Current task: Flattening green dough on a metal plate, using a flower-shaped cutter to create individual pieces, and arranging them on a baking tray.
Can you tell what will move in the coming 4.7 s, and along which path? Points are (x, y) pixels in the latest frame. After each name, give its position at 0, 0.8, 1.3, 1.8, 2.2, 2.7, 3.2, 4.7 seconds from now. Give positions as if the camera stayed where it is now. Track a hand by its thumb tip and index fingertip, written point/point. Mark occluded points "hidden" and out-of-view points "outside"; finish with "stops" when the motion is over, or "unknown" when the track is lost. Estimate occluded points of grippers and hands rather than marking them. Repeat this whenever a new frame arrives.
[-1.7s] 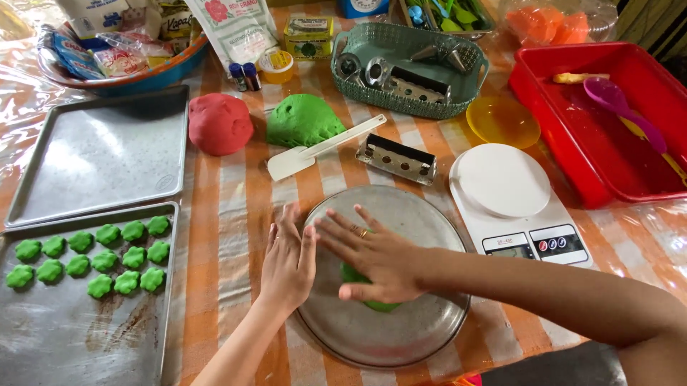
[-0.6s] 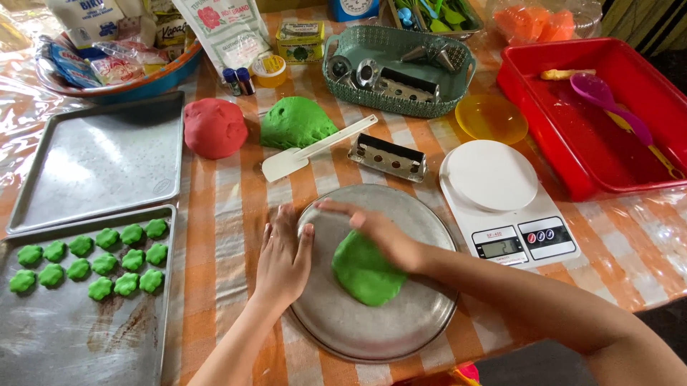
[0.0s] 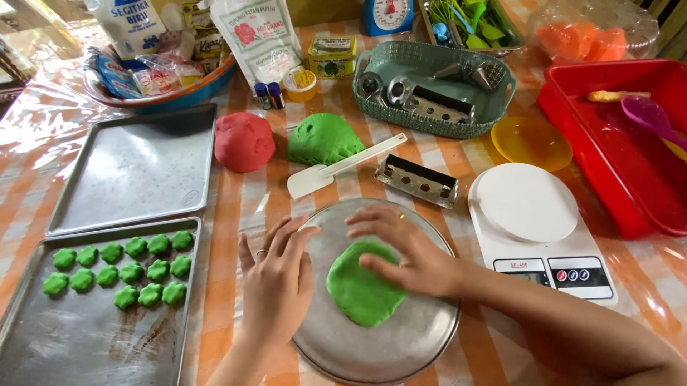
small piece of green dough: (366, 283) (363, 281) (361, 277) (359, 267) (359, 265) (360, 266) (361, 259) (359, 249)
left hand: (301, 253)/(316, 235) (372, 332)/(342, 298) (376, 316)/(353, 308) (369, 309)/(359, 301) (364, 305)/(359, 294) (359, 299)/(353, 281) (357, 289)/(351, 278) (343, 275)/(346, 255)
right hand: (362, 264)/(347, 240) (377, 341)/(374, 282) (366, 314)/(377, 291) (371, 300)/(380, 290) (368, 312)/(373, 292) (368, 309)/(367, 280) (371, 295)/(367, 279) (377, 273)/(362, 255)

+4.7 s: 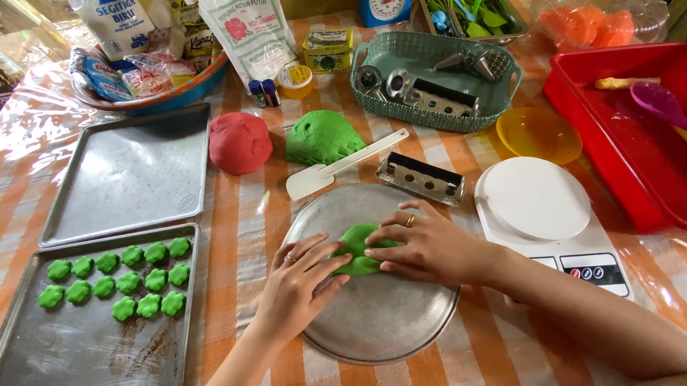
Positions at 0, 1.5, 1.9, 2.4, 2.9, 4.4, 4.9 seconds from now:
small piece of green dough: (363, 251) (363, 263) (362, 261) (356, 255) (355, 242) (368, 273) (358, 285)
round metal plate: (371, 273) (371, 273) (371, 273) (371, 273) (371, 273) (371, 291) (364, 289)
left hand: (346, 278)/(349, 257) (351, 287)/(347, 263) (348, 281)/(344, 257) (346, 273)/(338, 244) (339, 256)/(331, 237) (351, 273)/(353, 256) (369, 331)/(348, 309)
right hand: (382, 275)/(366, 256) (380, 281)/(368, 259) (379, 273)/(371, 255) (377, 261)/(371, 243) (376, 261)/(368, 228) (380, 290)/(373, 265) (373, 317)/(371, 307)

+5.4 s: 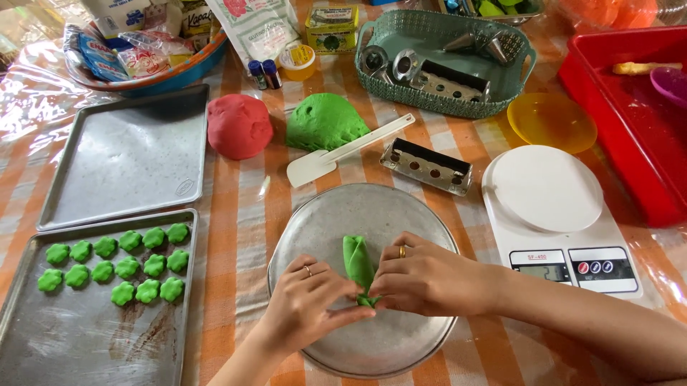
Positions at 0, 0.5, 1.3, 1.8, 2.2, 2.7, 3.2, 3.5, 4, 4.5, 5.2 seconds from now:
small piece of green dough: (360, 270) (360, 270) (364, 280) (365, 282) (366, 285) (363, 280) (362, 277) (360, 272) (359, 269) stops
left hand: (376, 310)/(358, 300) (381, 318)/(365, 303) (352, 262)/(345, 233) (346, 254)/(352, 246) (343, 275)/(350, 252) (378, 317)/(359, 306) (376, 317)/(356, 299) (375, 302)/(353, 290) (370, 298)/(344, 262) (362, 285)/(346, 259) (346, 282)/(341, 267)
right hand: (377, 308)/(374, 298) (375, 315)/(380, 268) (365, 263)/(350, 239) (362, 254)/(355, 242) (380, 262)/(359, 252) (376, 321)/(373, 292) (369, 296)/(371, 288) (378, 320)/(370, 287) (368, 292)/(362, 273) (362, 297)/(358, 263) (365, 288)/(355, 270)

